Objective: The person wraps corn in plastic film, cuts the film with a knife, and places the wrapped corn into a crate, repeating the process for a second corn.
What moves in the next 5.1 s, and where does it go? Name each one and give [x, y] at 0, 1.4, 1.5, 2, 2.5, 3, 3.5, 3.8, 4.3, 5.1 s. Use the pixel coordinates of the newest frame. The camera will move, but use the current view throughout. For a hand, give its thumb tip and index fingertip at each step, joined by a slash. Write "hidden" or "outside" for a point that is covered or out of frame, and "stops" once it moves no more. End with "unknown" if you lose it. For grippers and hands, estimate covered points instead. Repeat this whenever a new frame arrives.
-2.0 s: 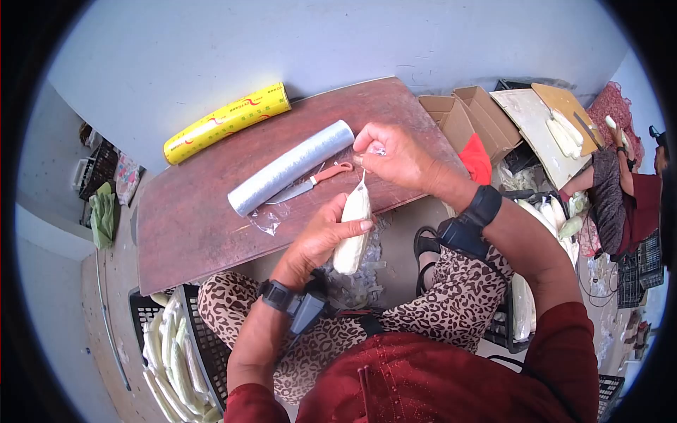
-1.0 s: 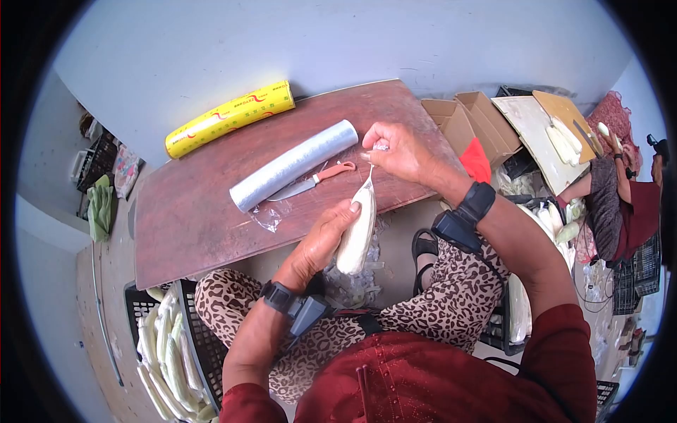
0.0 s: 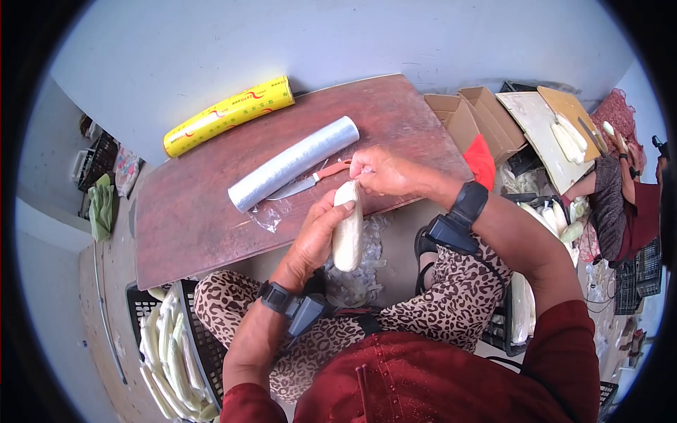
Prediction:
film-wrapped corn cob: [348, 226] [338, 245] [338, 245] [339, 248] [346, 251] [352, 250] [350, 240] [349, 236] stops
left hand: [349, 203]/[359, 197] [346, 207]/[354, 212] [345, 207]/[352, 212] [346, 203]/[356, 211] [353, 220]/[367, 214] [364, 240]/[367, 220] [366, 228]/[364, 210] [352, 211]/[363, 208] [359, 220]/[357, 211] [354, 211]/[353, 204]
right hand: [357, 179]/[353, 177] [348, 172]/[347, 171] [350, 163]/[350, 162] [353, 207]/[349, 195] [361, 202]/[360, 198] [363, 205]/[363, 201] [362, 197]/[362, 193] [366, 188]/[365, 184] [361, 188]/[361, 184] [355, 186]/[356, 181]

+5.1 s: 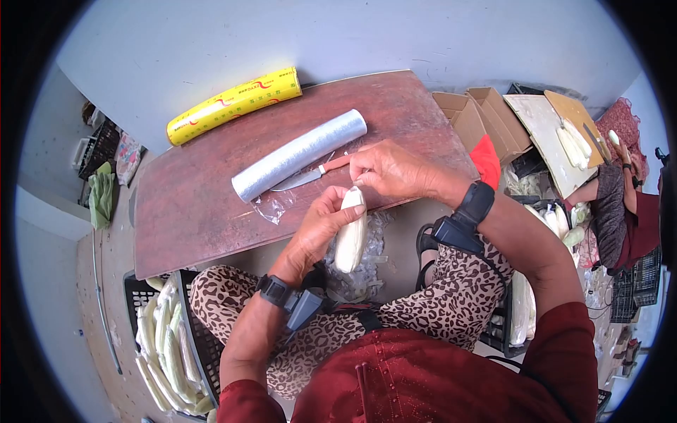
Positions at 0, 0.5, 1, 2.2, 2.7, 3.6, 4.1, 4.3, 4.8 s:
film-wrapped corn cob: [351, 231] [349, 235] [349, 233] [326, 262] [331, 260] [342, 262] stops
knife with orange handle: [319, 170] [319, 170] [319, 170] [319, 170] [319, 170] [324, 176] [346, 182] [358, 183] [355, 201]
left hand: [361, 206]/[360, 198] [363, 207]/[367, 206] [351, 196]/[360, 205] [332, 215]/[340, 226] [332, 218]/[341, 227] [338, 221]/[345, 234] [336, 218]/[342, 232] stops
right hand: [363, 180]/[364, 175] [362, 186]/[362, 181] [363, 181]/[366, 177] [336, 210]/[340, 205] [334, 208]/[339, 202] [336, 175]/[340, 168] [359, 182]/[358, 174] [370, 184]/[371, 177] [370, 204]/[371, 193]

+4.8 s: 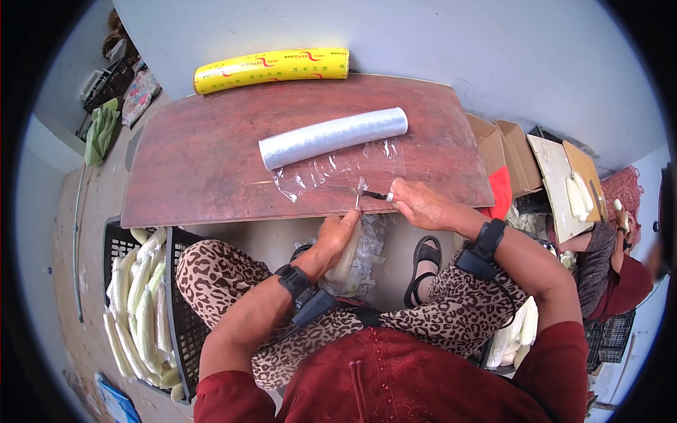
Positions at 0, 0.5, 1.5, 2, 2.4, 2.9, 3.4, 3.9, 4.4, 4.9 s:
film-wrapped corn cob: [345, 255] [345, 255] [344, 256] [343, 258] [342, 256] [346, 257] [346, 253] [353, 282] [365, 246] [370, 210]
knife with orange handle: [385, 197] [381, 205] [378, 207] [387, 214] [381, 211] [378, 210] [397, 215] [394, 215] [420, 168] [405, 164]
left hand: [354, 210]/[352, 226] [354, 209]/[354, 227] [356, 212]/[353, 228] [355, 214]/[350, 225] [354, 210]/[352, 220] [354, 210]/[356, 222] [354, 207]/[351, 216] [381, 249]/[371, 258] [378, 196]/[386, 222] [384, 187]/[380, 185]
right hand: [398, 203]/[402, 193] [398, 214]/[398, 207] [403, 225]/[399, 215] [414, 231]/[408, 222] [406, 230]/[401, 219] [401, 226]/[396, 215] [423, 233]/[417, 221] [417, 228]/[411, 218] [428, 177]/[428, 170] [398, 196]/[396, 184]

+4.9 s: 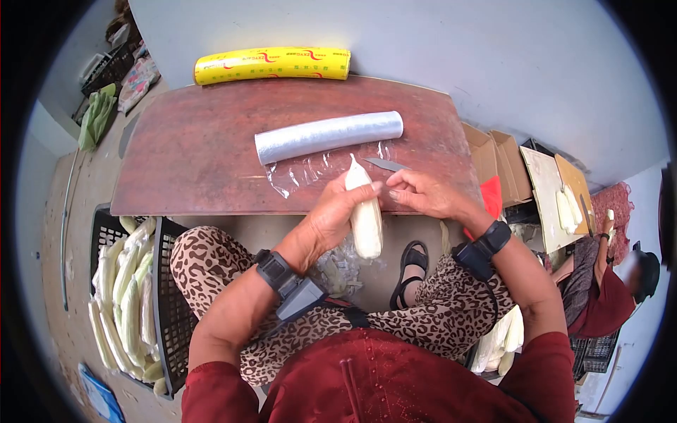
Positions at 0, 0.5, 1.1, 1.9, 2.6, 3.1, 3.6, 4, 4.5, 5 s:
film-wrapped corn cob: [364, 210] [352, 175] [366, 165] [367, 232] [379, 232] [385, 227] [384, 231] [385, 227] [388, 235] [376, 234]
left hand: [379, 188]/[375, 186] [334, 133]/[343, 138] [356, 151]/[364, 127] [380, 196]/[401, 219] [379, 191]/[402, 212] [383, 189]/[402, 195] [402, 217]/[397, 196] [400, 204]/[403, 192] [404, 218]/[402, 197] [403, 211]/[402, 200]
right hand: [392, 198]/[390, 186] [394, 208]/[385, 184] [387, 215]/[373, 184] [415, 238]/[392, 207] [409, 179]/[390, 175] [405, 172]/[396, 177] [398, 177]/[394, 182] [398, 171]/[393, 179] [394, 179]/[389, 185] [386, 184]/[383, 191]

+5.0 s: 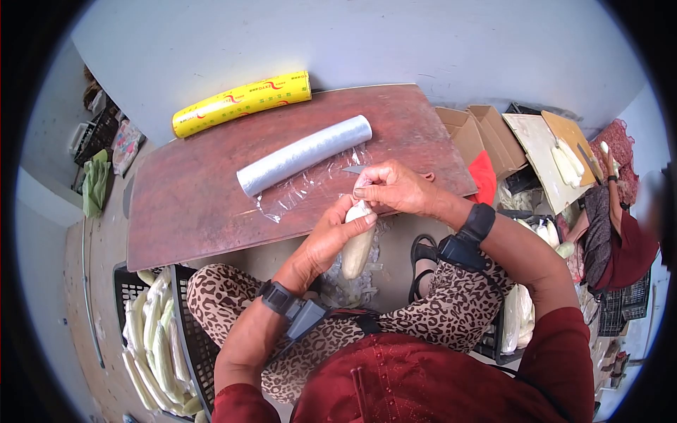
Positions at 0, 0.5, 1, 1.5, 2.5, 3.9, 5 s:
film-wrapped corn cob: [358, 240] [349, 242] [350, 264] [349, 265] [350, 262] stops
knife with orange handle: [360, 169] [360, 169] [360, 169] [360, 169] [360, 169] [360, 169] [390, 178]
left hand: [375, 213]/[376, 202] [361, 210]/[368, 214] [359, 226]/[364, 235] [352, 226]/[360, 233] [353, 222]/[359, 231] [352, 220]/[358, 230] [352, 221]/[353, 234]
right hand: [355, 192]/[356, 199] [355, 199]/[359, 203] [359, 216]/[364, 216] [355, 215]/[356, 215] [357, 214]/[356, 213] [351, 206]/[357, 202] [404, 185]/[407, 167]

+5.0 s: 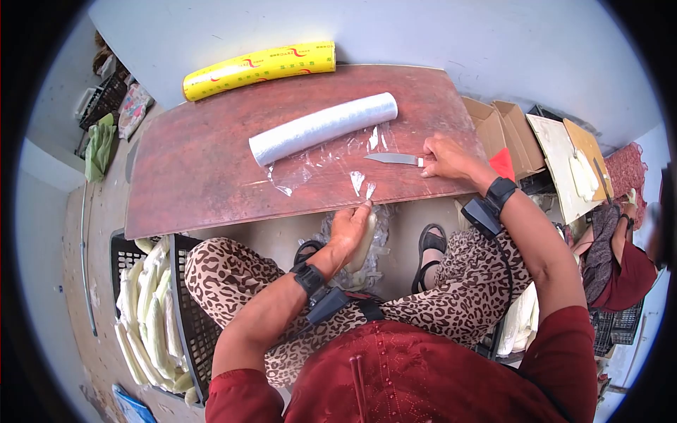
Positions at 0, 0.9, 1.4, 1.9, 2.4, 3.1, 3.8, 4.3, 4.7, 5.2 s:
knife with orange handle: [416, 162] [410, 159] [391, 177] [381, 195] [385, 188] [387, 201] [390, 203] [384, 203] [380, 201] [393, 203]
right hand: [424, 171]/[429, 153] [420, 162]/[429, 162] [404, 186]/[408, 178] [393, 203]/[396, 194] [396, 199]/[399, 190] [400, 213]/[404, 206] [414, 217]/[410, 208] [408, 216]/[406, 207] [403, 214]/[402, 205] [415, 216]/[415, 208]

